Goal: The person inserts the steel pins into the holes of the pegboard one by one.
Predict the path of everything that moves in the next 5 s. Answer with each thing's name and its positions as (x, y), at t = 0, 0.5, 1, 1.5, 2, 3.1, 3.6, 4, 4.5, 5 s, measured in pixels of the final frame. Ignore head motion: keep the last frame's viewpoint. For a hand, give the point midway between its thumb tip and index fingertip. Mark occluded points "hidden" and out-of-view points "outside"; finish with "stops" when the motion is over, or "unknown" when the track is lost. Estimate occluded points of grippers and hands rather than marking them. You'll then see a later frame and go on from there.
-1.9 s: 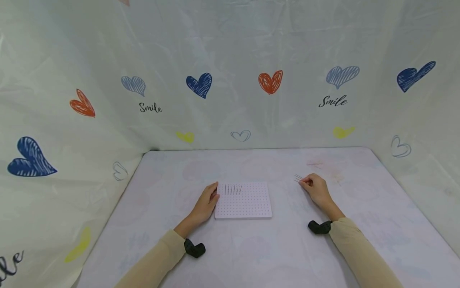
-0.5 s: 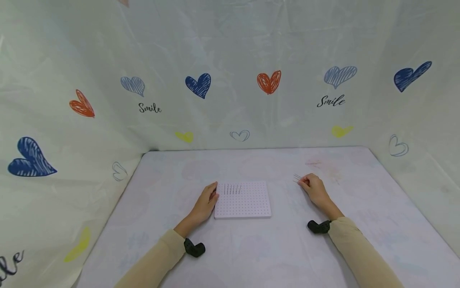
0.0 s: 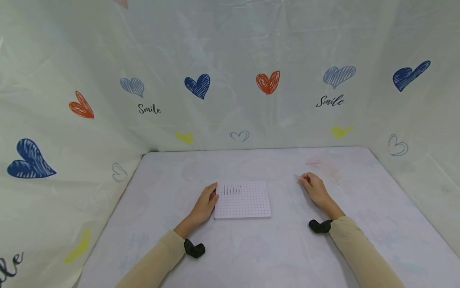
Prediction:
thin steel pin: (298, 178) (298, 172) (282, 181) (265, 185) (248, 188) (243, 190) stops
right hand: (300, 180) (298, 176) (283, 177) (265, 182) (247, 186) (240, 190) (240, 191) (247, 188) (272, 177) (293, 174)

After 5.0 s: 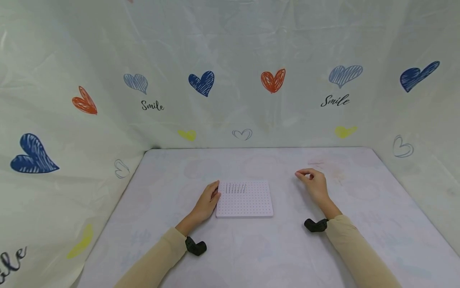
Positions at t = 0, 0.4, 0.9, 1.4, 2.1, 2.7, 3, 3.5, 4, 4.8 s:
thin steel pin: (303, 180) (303, 180) (302, 180) (301, 180) (302, 179) (306, 176) (306, 169) (294, 179) (279, 182) (255, 187)
right hand: (296, 174) (303, 177) (305, 180) (305, 182) (304, 181) (307, 176) (307, 174) (295, 176) (280, 179) (255, 185)

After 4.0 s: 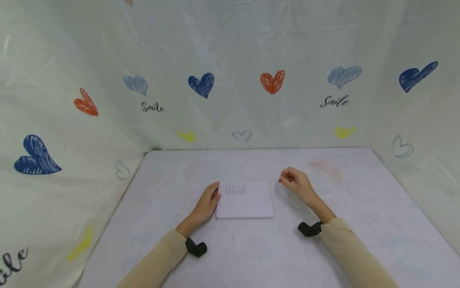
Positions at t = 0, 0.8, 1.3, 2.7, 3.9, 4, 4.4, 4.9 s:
thin steel pin: (279, 182) (255, 188) (248, 190) stops
right hand: (280, 180) (255, 186) (247, 188) (246, 190) (273, 180) (277, 179) (291, 175) (301, 175)

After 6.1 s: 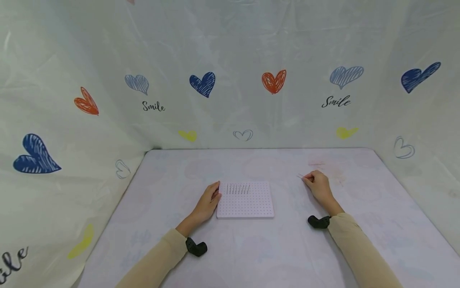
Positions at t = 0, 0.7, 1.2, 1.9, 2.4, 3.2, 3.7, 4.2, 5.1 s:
thin steel pin: (302, 178) (302, 179) (302, 179) (302, 179) (304, 175) (289, 182) (274, 185) (259, 188) (252, 189)
right hand: (304, 180) (304, 181) (304, 181) (304, 182) (305, 176) (288, 179) (274, 183) (260, 187) (250, 189)

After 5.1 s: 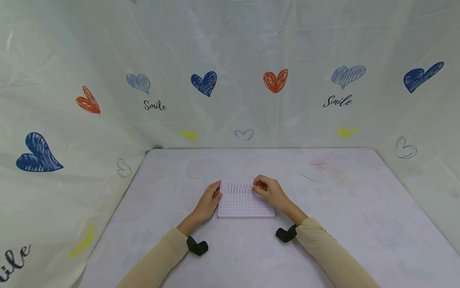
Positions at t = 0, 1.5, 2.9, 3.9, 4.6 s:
right hand: (251, 189) (274, 183) (307, 176) stops

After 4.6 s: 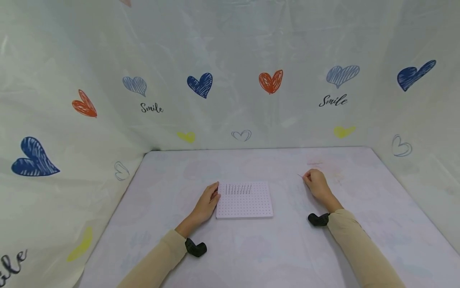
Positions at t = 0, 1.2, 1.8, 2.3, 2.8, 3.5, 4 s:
thin steel pin: (302, 177) (291, 176) (269, 185) (257, 189) (254, 190) stops
right hand: (305, 179) (291, 173) (270, 182) (257, 187) (253, 189) stops

